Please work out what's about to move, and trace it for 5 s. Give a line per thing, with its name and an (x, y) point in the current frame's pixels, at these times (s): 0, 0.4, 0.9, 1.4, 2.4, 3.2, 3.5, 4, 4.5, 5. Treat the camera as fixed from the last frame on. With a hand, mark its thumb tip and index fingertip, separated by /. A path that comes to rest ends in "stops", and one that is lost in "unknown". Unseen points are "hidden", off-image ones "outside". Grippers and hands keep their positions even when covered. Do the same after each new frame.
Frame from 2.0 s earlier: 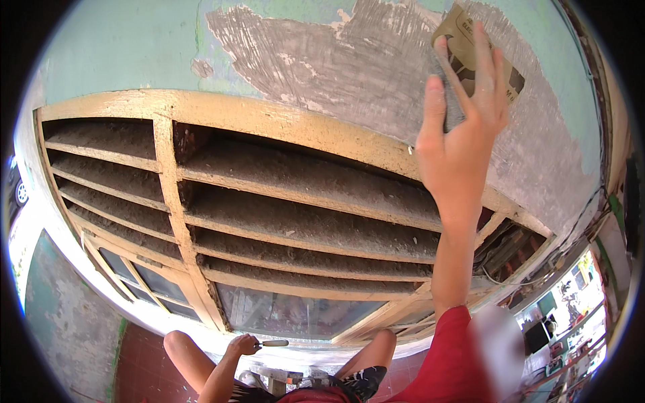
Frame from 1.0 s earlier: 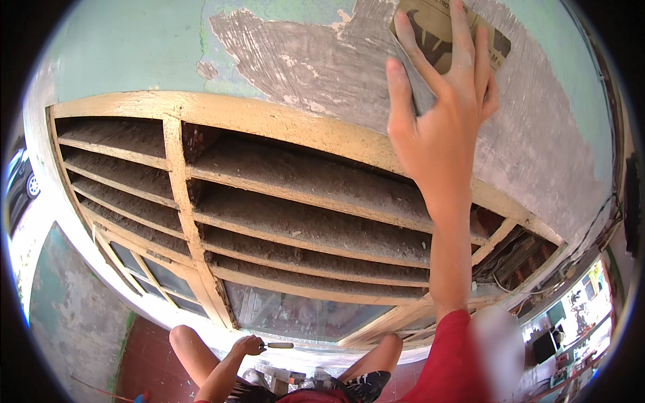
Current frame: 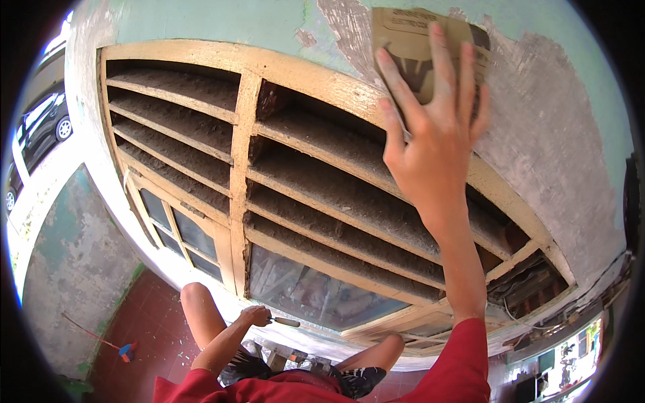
folded brown sandpaper sheet: (431, 65) (427, 44) (421, 34) (425, 40) (405, 43) (410, 44) outside (388, 2) (378, 2) (397, 29)
right hand: (389, 99)/(377, 61) (399, 81)/(381, 47) (409, 85)/(380, 55) (416, 84)/(389, 53) (389, 83)/(356, 52) (387, 81)/(360, 46) (378, 40)/(357, 9) (365, 42)/(338, 9) (351, 47)/(337, 17) (372, 65)/(345, 34)

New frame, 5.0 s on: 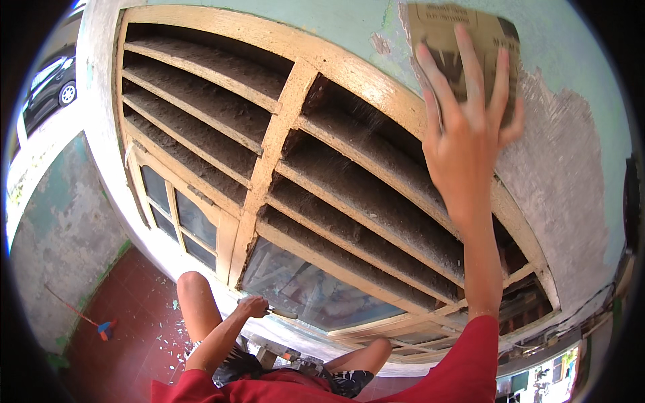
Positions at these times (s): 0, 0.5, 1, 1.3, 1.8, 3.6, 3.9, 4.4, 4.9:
folded brown sandpaper sheet: (464, 58) (493, 114) (480, 87) (473, 50) (483, 78) (497, 114) (505, 118) (517, 119) (519, 114)
right hand: (432, 85)/(415, 49) (454, 141)/(450, 107) (450, 107)/(436, 70) (437, 77)/(428, 43) (450, 103)/(444, 65) (478, 142)/(460, 111) (484, 148)/(468, 119) (498, 147)/(486, 116) (486, 128)/(480, 94)

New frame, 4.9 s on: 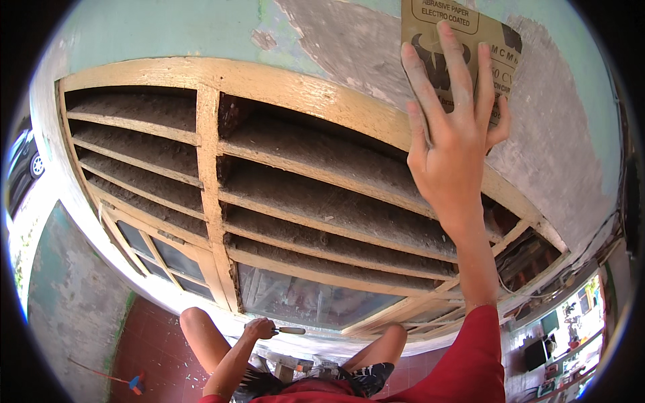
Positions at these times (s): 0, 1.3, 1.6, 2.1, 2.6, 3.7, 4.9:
folded brown sandpaper sheet: (459, 60) (482, 77) (453, 95) (528, 106) (534, 70) (517, 76) (505, 48)
paint scraper: (287, 330) (282, 329) (283, 329) (277, 333) (275, 336) (277, 333) (282, 331)
right hand: (424, 89)/(403, 52) (455, 108)/(440, 68) (404, 137)/(398, 88) (488, 123)/(491, 87) (496, 88)/(503, 52) (473, 81)/(471, 43) (465, 63)/(460, 34)

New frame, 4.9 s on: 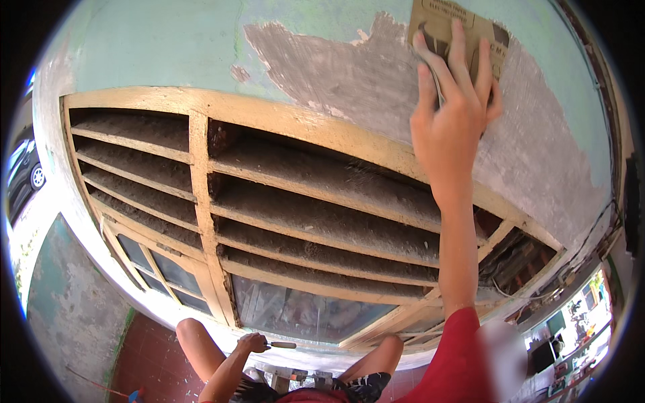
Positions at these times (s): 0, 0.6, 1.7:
folded brown sandpaper sheet: (457, 52) (441, 56) (441, 55)
right hand: (419, 74)/(413, 47) (403, 74)/(394, 46) (416, 72)/(397, 39)

